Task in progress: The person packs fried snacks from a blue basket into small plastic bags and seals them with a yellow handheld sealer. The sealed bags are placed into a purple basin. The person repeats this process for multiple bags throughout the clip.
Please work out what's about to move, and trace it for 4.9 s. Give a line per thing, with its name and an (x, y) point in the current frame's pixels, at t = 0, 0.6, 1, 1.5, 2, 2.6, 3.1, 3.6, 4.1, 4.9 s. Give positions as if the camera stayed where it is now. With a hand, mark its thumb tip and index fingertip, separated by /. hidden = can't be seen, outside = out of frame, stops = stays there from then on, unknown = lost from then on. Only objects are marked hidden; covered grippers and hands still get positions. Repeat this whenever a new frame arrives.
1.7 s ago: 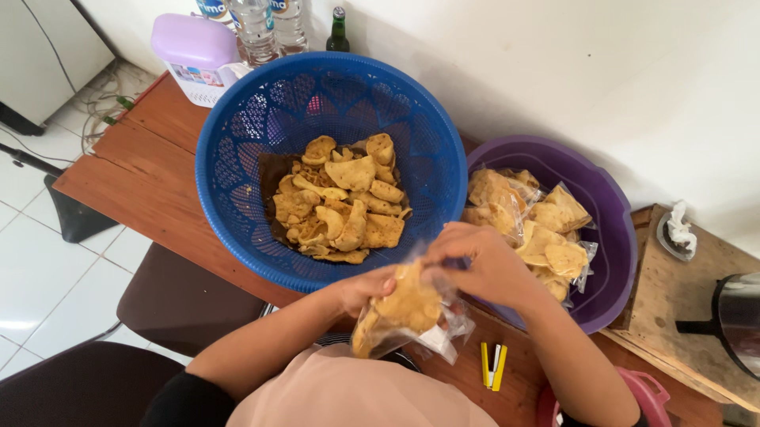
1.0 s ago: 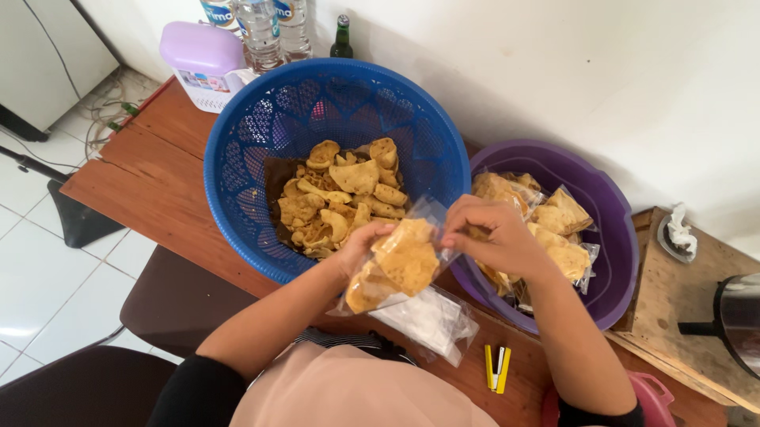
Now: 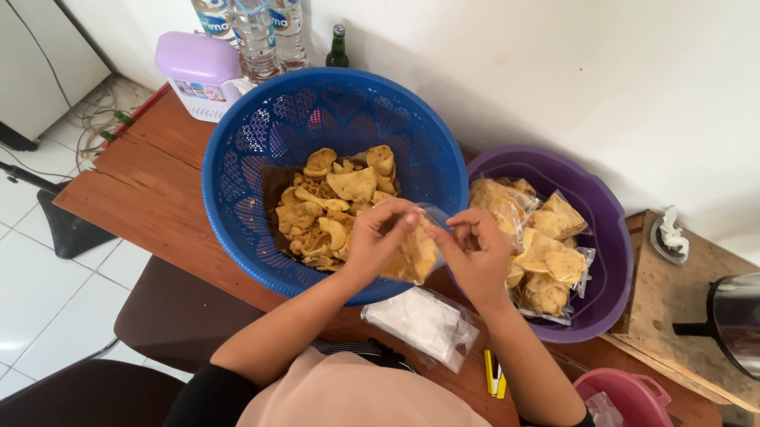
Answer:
clear plastic bag filled with fried snacks: (413, 249) (393, 239) (395, 246) (391, 253) (396, 256) (392, 254) (391, 260) (404, 271) (407, 261) (414, 356)
left hand: (415, 217)/(420, 215) (384, 202)/(395, 206) (380, 202)/(390, 215) (374, 205)/(386, 201) (382, 211)/(388, 211) (392, 212)/(389, 212) (380, 219)/(381, 214) (392, 242)/(384, 207) (403, 231)/(397, 229) (437, 310)/(427, 320)
right hand: (433, 231)/(450, 222) (413, 238)/(420, 238) (417, 236)/(419, 233) (425, 227)/(433, 242) (436, 220)/(448, 236) (421, 222)/(417, 223) (433, 229)/(427, 220) (435, 236)/(434, 225) (451, 258)/(453, 248) (452, 368)/(446, 342)

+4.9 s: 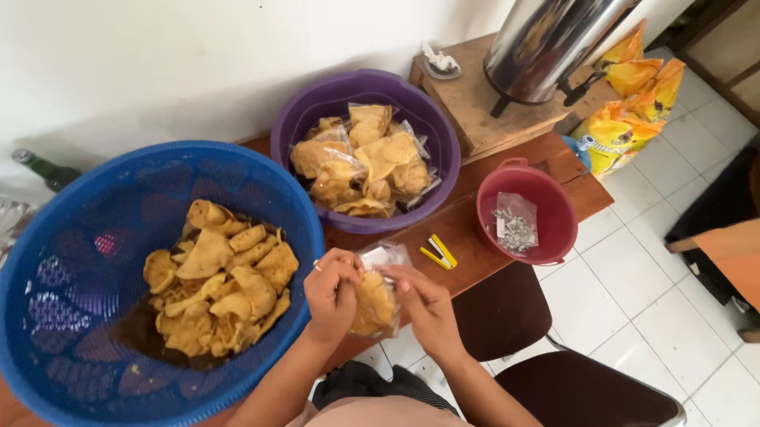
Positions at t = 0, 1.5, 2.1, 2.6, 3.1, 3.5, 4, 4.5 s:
clear plastic bag filled with fried snacks: (373, 302) (481, 357) (457, 387) (443, 389) (437, 400) (444, 400) (448, 388) (428, 394)
left hand: (354, 259)/(355, 273) (473, 328)/(469, 322) (450, 335)/(449, 334) (428, 339)/(431, 333) (428, 343)/(422, 342) (447, 357)/(443, 350) (451, 366)/(449, 352) (436, 341)/(438, 339)
right hand: (401, 281)/(384, 270) (505, 321)/(500, 317) (462, 336)/(460, 333) (455, 345)/(450, 338) (456, 370)/(444, 362) (462, 362)/(447, 348) (460, 357)/(455, 352) (446, 348)/(447, 348)

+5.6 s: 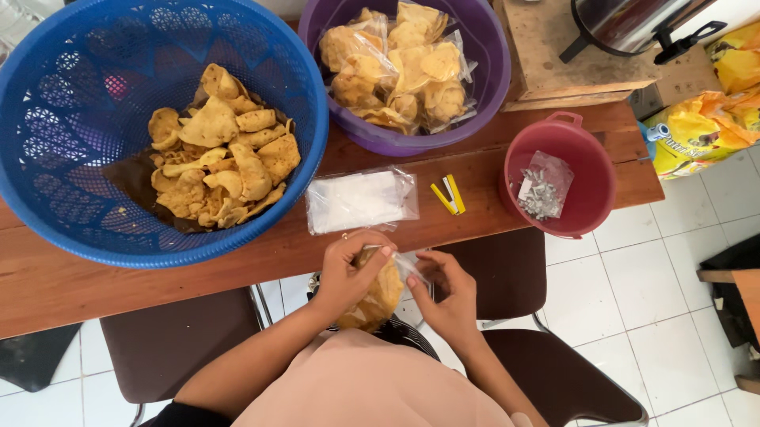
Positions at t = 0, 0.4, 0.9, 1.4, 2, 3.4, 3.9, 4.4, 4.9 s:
clear plastic bag filled with fried snacks: (375, 291) (378, 288) (380, 296) (377, 292) (368, 240) (373, 288) (380, 280) (383, 277) (378, 285)
yellow handheld stapler: (448, 196) (448, 196) (448, 196) (448, 196) (442, 191) (446, 271) (448, 266) (448, 265) (456, 260)
left hand: (388, 250)/(389, 248) (382, 249)/(385, 248) (398, 263)/(399, 261) (389, 251)/(393, 256) (367, 206)/(368, 205) (427, 260)/(424, 252) (426, 280)/(416, 253) (419, 247)/(416, 241) (421, 259)/(419, 256)
right hand: (411, 278)/(419, 252) (414, 269)/(411, 252) (413, 274)/(411, 264) (410, 271)/(419, 276) (431, 197)/(456, 180) (433, 284)/(427, 262) (432, 280)/(434, 261) (433, 280)/(434, 261) (441, 284)/(456, 261)

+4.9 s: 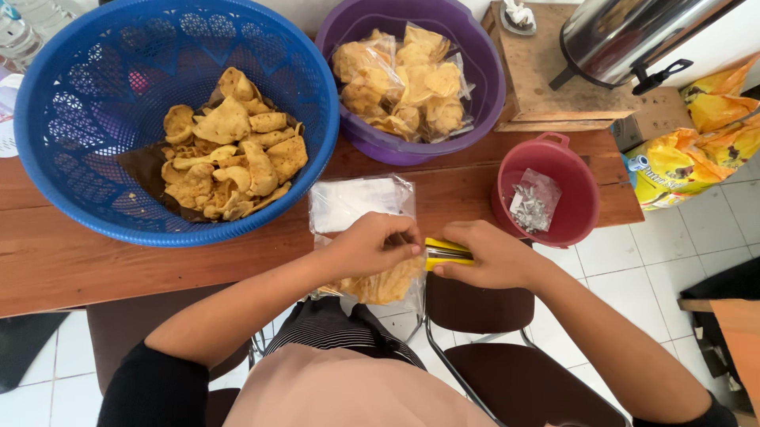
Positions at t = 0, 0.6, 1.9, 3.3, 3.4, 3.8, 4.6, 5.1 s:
clear plastic bag filled with fried snacks: (375, 275) (380, 280) (385, 253) (372, 229) (366, 214) (383, 91) (403, 52) (403, 52)
yellow handheld stapler: (450, 255) (447, 255) (448, 276) (445, 249) (466, 239) (438, 250) (453, 197) (453, 197)
left hand: (417, 251)/(416, 249) (424, 270)/(415, 251) (402, 276)/(416, 242) (391, 238)/(402, 215) (387, 217)/(396, 193) (385, 38)/(385, 40) (361, 183)/(361, 174) (357, 186)/(357, 180)
right hand: (436, 275)/(451, 255) (437, 271)/(432, 251) (437, 293)/(433, 273) (437, 268)/(433, 246) (463, 242)/(450, 225) (442, 240)/(434, 230) (412, 200)/(430, 185) (406, 202)/(411, 201)

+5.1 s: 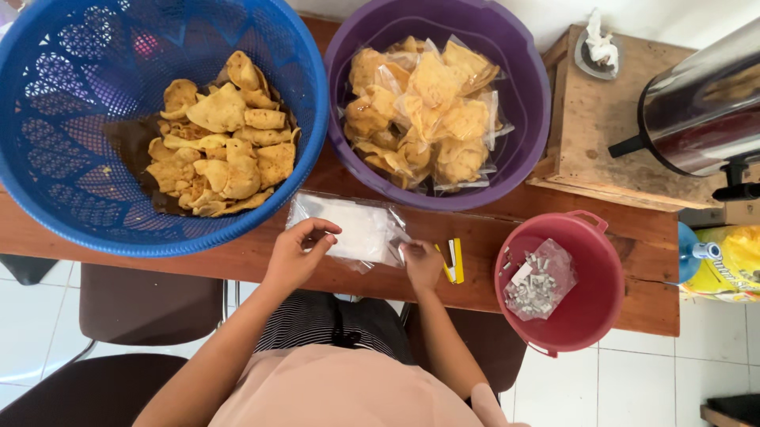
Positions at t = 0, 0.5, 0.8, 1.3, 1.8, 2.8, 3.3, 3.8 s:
small clear plastic bag: (398, 247) (422, 258) (402, 257) (351, 256) (244, 204) (188, 157) (186, 147) (112, 181)
left hand: (332, 239)/(336, 232) (409, 282)/(413, 265) (408, 287)/(403, 277) (352, 291)/(347, 275) (217, 206)/(225, 203) (166, 125)/(164, 91) (144, 171)/(151, 129) (109, 213)/(46, 104)
right hand: (402, 246)/(410, 244) (432, 274)/(434, 273) (410, 284)/(415, 285) (373, 268)/(372, 264) (271, 215)/(259, 219) (219, 174)/(230, 150) (204, 166)/(211, 162) (165, 210)/(164, 204)

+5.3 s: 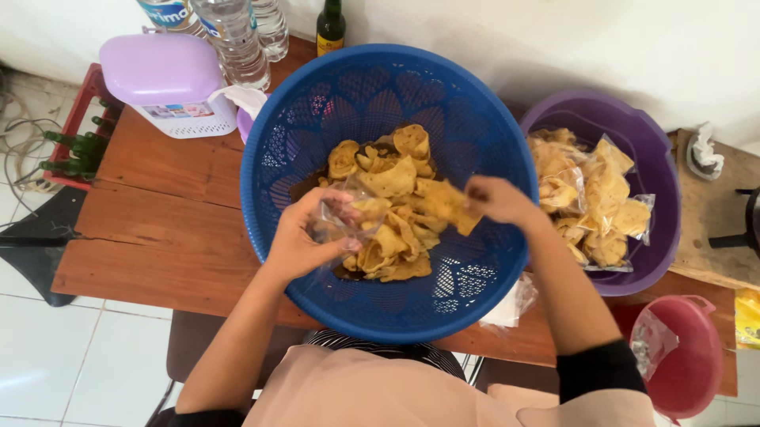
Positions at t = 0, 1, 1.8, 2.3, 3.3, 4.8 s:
small clear plastic bag: (340, 225) (429, 260) (420, 280) (418, 277) (406, 251) (443, 259)
large flat fried cracker: (449, 204) (468, 201) (443, 250) (434, 244) (490, 221) (456, 240)
left hand: (355, 244)/(349, 201) (436, 295)/(438, 246) (425, 290)/(430, 265) (423, 292)/(425, 259) (427, 263)/(416, 225) (453, 245)/(449, 227)
right hand: (466, 207)/(470, 199) (495, 207)/(491, 200) (455, 250)/(452, 243) (462, 235)/(452, 219) (520, 220)/(525, 209) (486, 237)/(485, 215)

